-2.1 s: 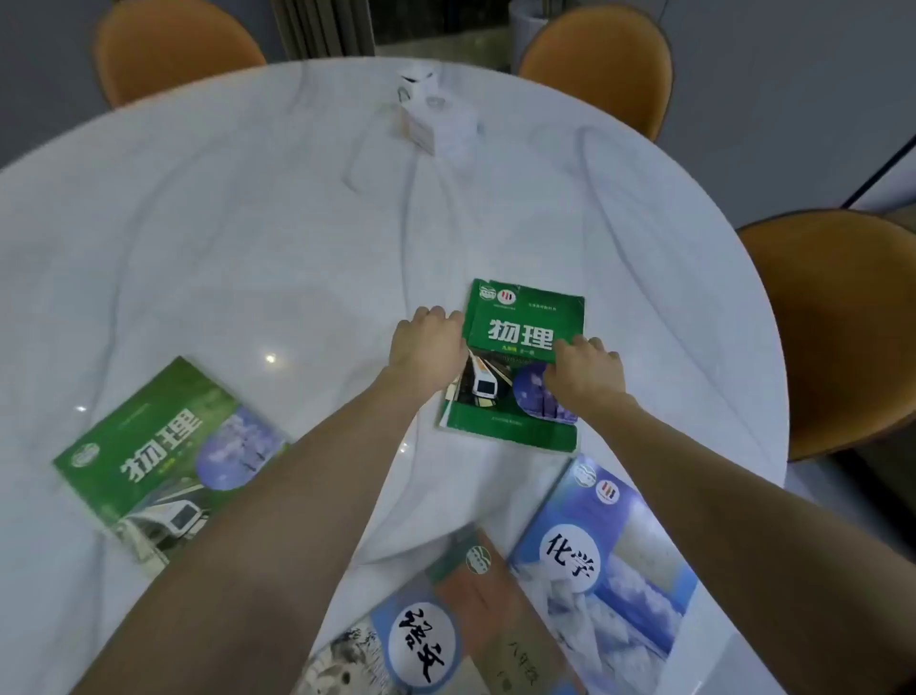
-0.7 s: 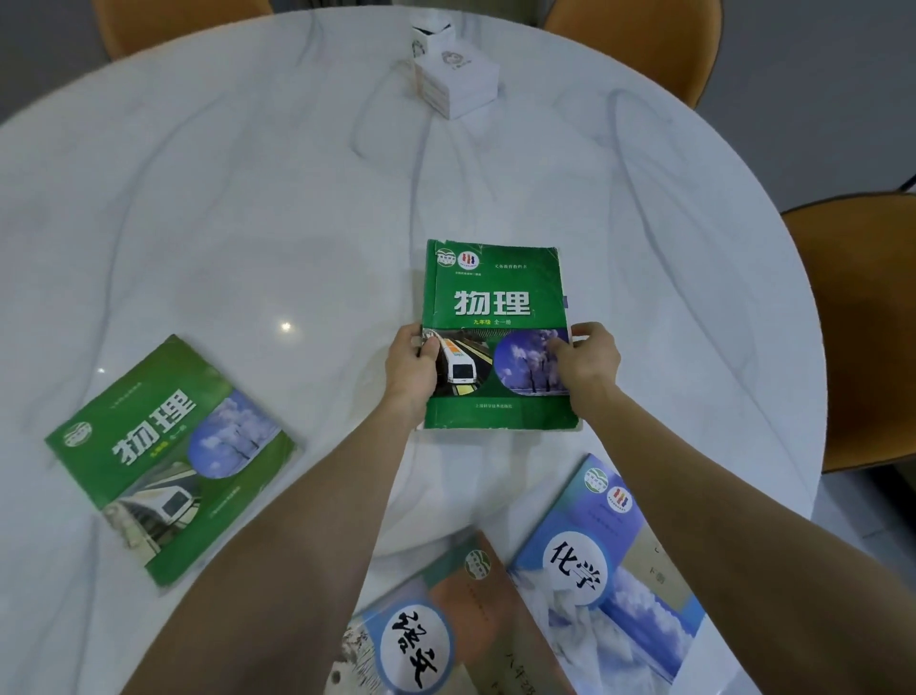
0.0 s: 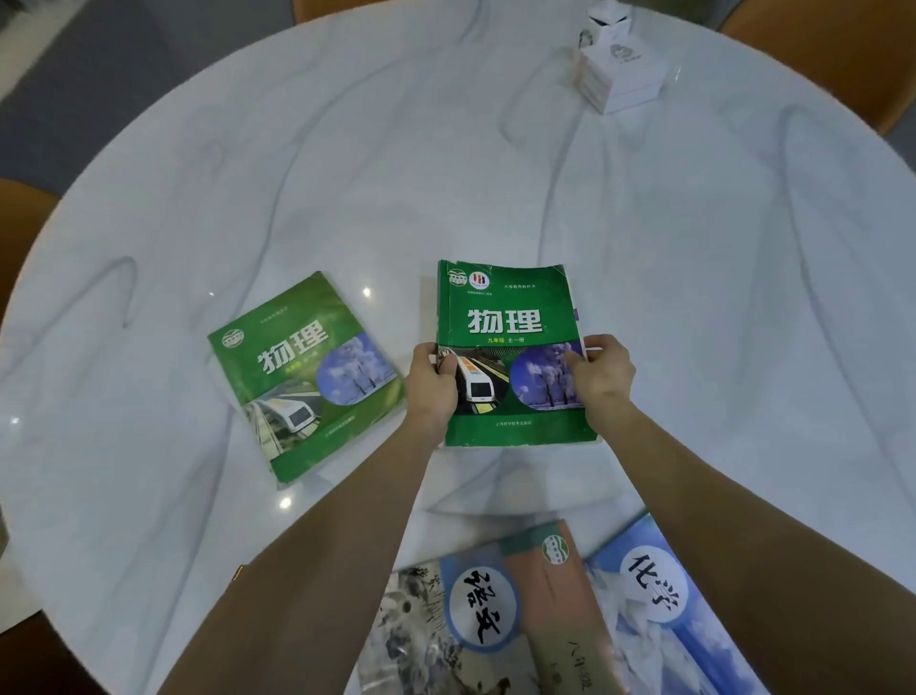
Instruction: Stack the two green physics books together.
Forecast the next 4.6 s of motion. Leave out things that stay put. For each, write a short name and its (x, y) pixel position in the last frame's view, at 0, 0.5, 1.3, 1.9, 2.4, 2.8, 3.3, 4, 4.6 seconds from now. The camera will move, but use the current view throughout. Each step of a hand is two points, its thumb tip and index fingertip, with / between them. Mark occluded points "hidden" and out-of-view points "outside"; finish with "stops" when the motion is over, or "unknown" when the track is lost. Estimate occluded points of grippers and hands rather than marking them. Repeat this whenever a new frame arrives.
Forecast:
dark green physics book: (512, 354) (508, 376) (500, 370) stops
light green physics book: (305, 375) (305, 375) (305, 375) (305, 375) (308, 373) (307, 369) (301, 359) (455, 343) (511, 364)
left hand: (447, 358)/(442, 352) (450, 378)/(440, 384) (408, 371)/(397, 360) (260, 407)/(255, 396) (265, 404)/(246, 416) (255, 401)/(242, 403) (248, 395)/(239, 386) (395, 356)/(381, 342) (459, 369)/(441, 354)
right hand: (574, 353)/(586, 344) (572, 374)/(580, 368) (469, 348)/(477, 334) (351, 351)/(361, 334) (345, 352)/(374, 342) (344, 351)/(373, 339) (341, 339)/(370, 324) (510, 337)/(529, 321) (572, 369)/(573, 366)

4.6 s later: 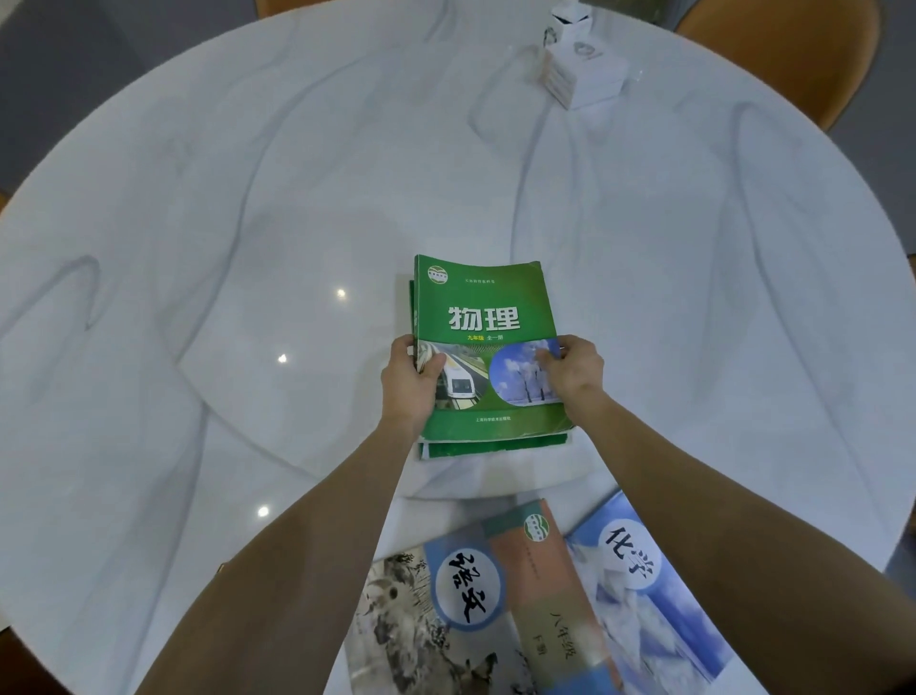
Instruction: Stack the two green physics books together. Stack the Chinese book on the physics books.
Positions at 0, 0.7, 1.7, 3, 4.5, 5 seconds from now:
light green physics book: (488, 350) (486, 360) (470, 382) stops
Chinese textbook with ink painting cover: (479, 613) (479, 613) (479, 613) (480, 626) (501, 475) (500, 359)
left hand: (437, 356)/(419, 343) (438, 370)/(416, 372) (428, 444)/(429, 423) (446, 556)/(442, 537) (429, 421)/(427, 419) (425, 343)/(420, 343)
right hand: (547, 353)/(548, 350) (544, 359)/(553, 367) (549, 443)/(555, 434) outside (589, 494)/(581, 505) (568, 338)/(562, 342)

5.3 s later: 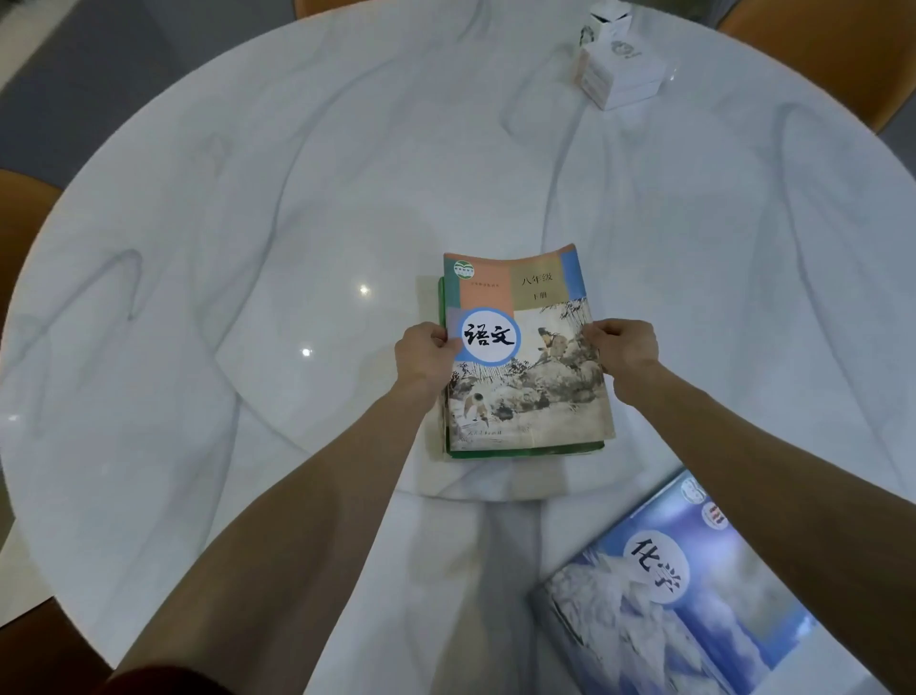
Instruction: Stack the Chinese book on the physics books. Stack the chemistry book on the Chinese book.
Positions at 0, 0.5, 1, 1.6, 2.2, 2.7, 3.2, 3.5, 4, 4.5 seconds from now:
Chinese textbook with ink painting cover: (524, 351) (519, 359) (518, 360) (513, 367) stops
blue chemistry book: (673, 599) (673, 599) (673, 599) (673, 599) (673, 599) (673, 599) (667, 614) (674, 611) (686, 529) (597, 387)
left hand: (454, 341)/(452, 342) (444, 348)/(445, 360) (445, 351)/(444, 363) (467, 347)/(457, 340) (605, 461)/(600, 444) (624, 552)/(628, 526) (626, 555)/(613, 528) (629, 559)/(647, 531) (608, 492)/(611, 463) (512, 377)/(520, 353)
right hand: (587, 327)/(581, 331) (587, 349)/(588, 368) (590, 347)/(593, 364) (598, 364)/(598, 373) (699, 516)/(703, 518) (736, 671)/(747, 654) outside outside/(737, 687) (775, 600)/(794, 579) (677, 400)/(684, 370)

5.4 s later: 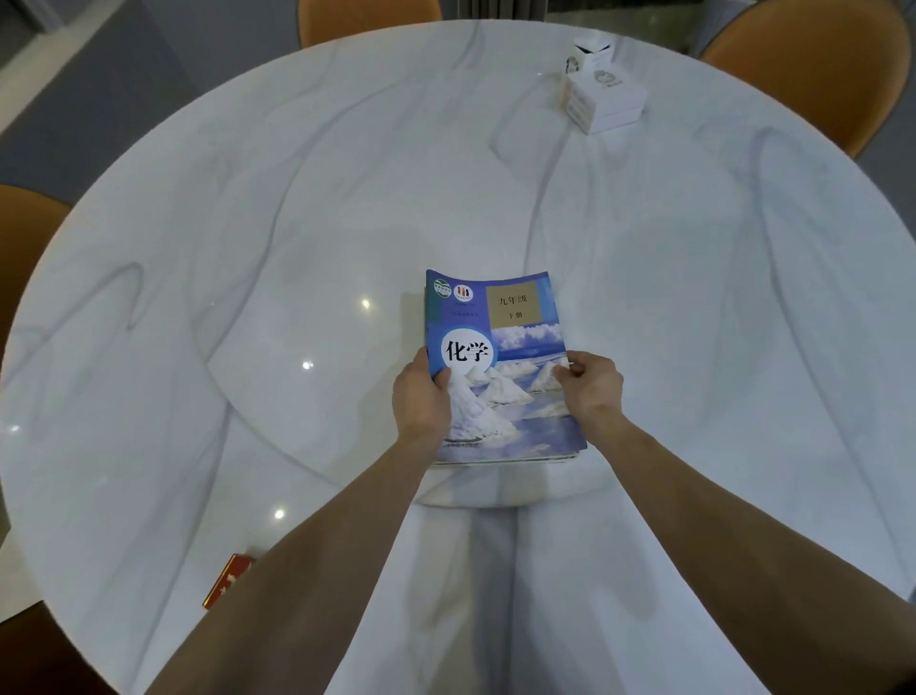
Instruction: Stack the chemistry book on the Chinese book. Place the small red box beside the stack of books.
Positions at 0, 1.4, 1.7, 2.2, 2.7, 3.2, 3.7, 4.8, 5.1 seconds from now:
small red box: (229, 580) (229, 580) (229, 580) (229, 580) (240, 605) (239, 577) (332, 475) (782, 411) (825, 397)
left hand: (439, 371)/(435, 360) (403, 391)/(396, 381) (331, 419)/(326, 400) (213, 546)/(187, 520) (285, 619)/(232, 567) (277, 593)/(234, 536) (362, 503)/(334, 428) (787, 455)/(774, 376) (834, 434)/(820, 364)
right hand: (565, 368)/(563, 364) (522, 368)/(524, 346) (416, 393)/(424, 378) (262, 501)/(270, 479) (244, 575)/(267, 559) (254, 551)/(263, 538) (357, 451)/(362, 436) (796, 407)/(785, 396) (840, 394)/(832, 386)

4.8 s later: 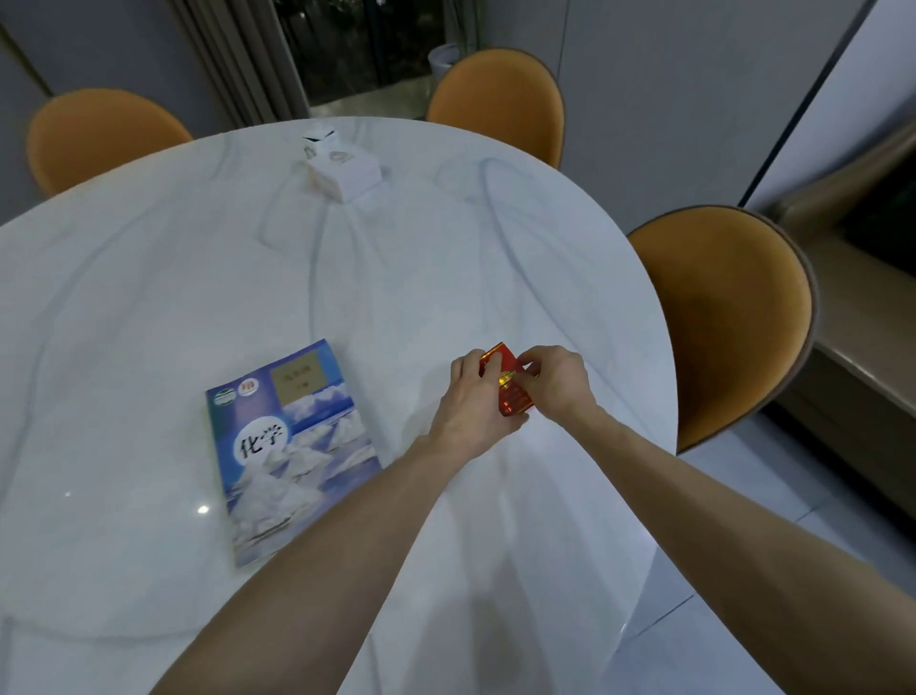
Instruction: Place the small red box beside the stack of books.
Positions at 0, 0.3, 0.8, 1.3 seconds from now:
small red box: (507, 380) (548, 355) (564, 346) (563, 347)
left hand: (526, 411)/(499, 354) (568, 378)/(543, 328) (583, 365)/(559, 324) (582, 367)/(558, 324)
right hand: (520, 371)/(517, 365) (562, 345)/(560, 341) (575, 340)/(573, 341) (576, 341)/(573, 342)

